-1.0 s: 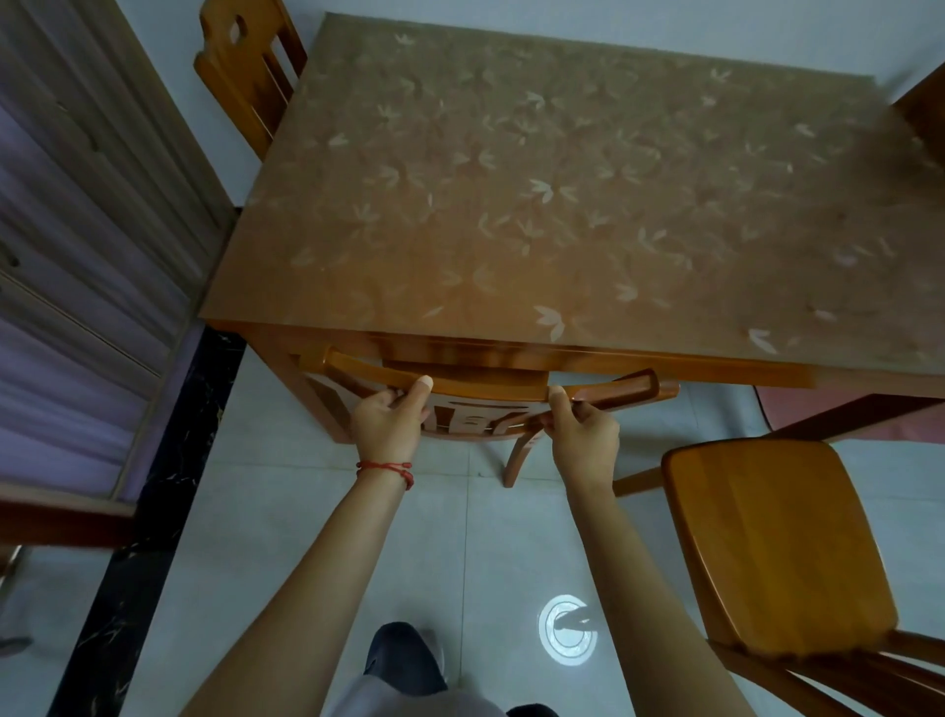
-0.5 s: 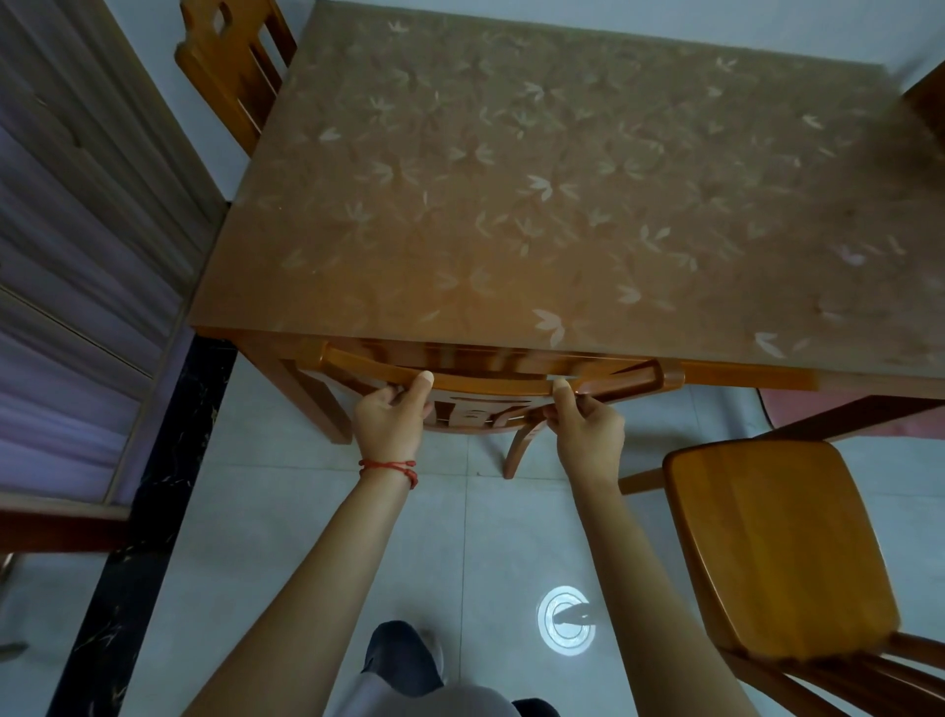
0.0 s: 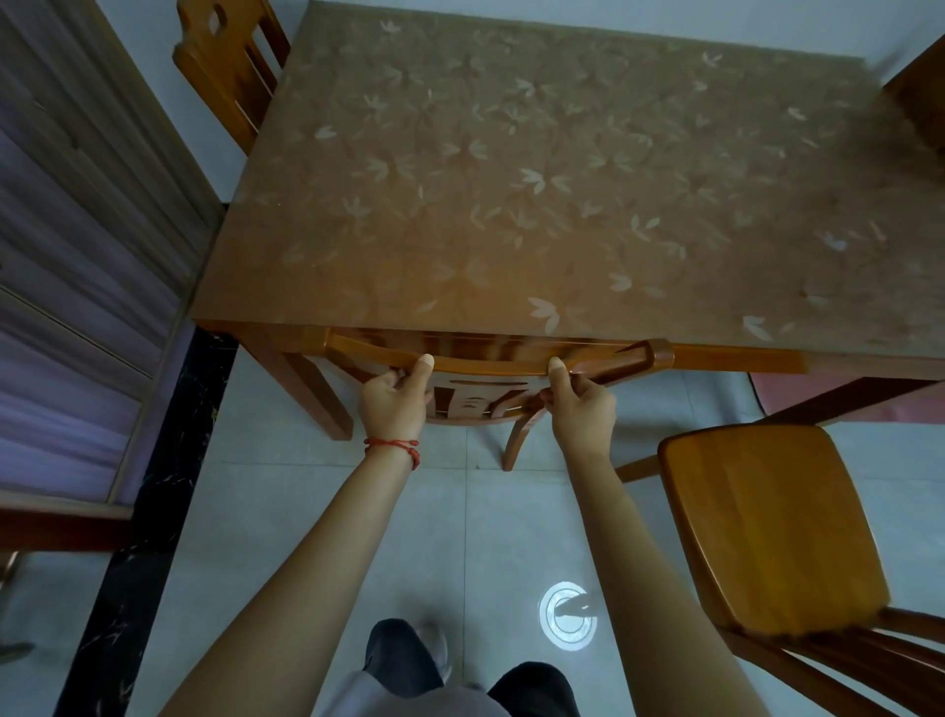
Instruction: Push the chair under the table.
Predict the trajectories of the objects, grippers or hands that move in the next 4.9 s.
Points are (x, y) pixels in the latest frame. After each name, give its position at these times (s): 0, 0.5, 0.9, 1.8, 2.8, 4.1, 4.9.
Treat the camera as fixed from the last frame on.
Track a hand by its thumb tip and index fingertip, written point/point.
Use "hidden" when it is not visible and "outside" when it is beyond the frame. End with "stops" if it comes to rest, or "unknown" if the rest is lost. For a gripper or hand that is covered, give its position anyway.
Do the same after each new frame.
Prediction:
left hand: (430, 355)/(434, 376) (485, 420)/(472, 399) (645, 547)/(616, 490) outside outside outside outside
right hand: (556, 358)/(544, 393) (590, 465)/(622, 441) (733, 595)/(776, 563) outside outside outside outside

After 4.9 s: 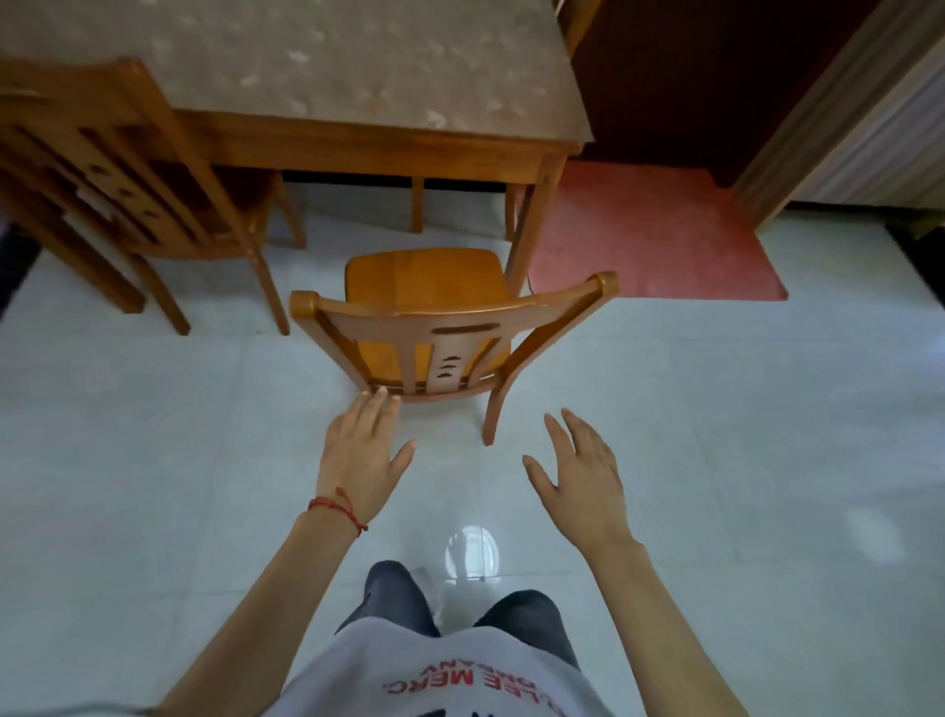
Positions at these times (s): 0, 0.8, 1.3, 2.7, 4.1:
wooden dining chair: (443, 347) (439, 341) (441, 344) (417, 253) (411, 229)
left hand: (410, 439)/(388, 399) (406, 306)/(416, 340) (394, 280)/(405, 314) (360, 124)/(367, 157) (356, 59)/(362, 100)
right hand: (525, 453)/(548, 414) (538, 287)/(529, 306) (527, 272)/(522, 288) (463, 131)/(458, 146) (450, 94)/(446, 111)

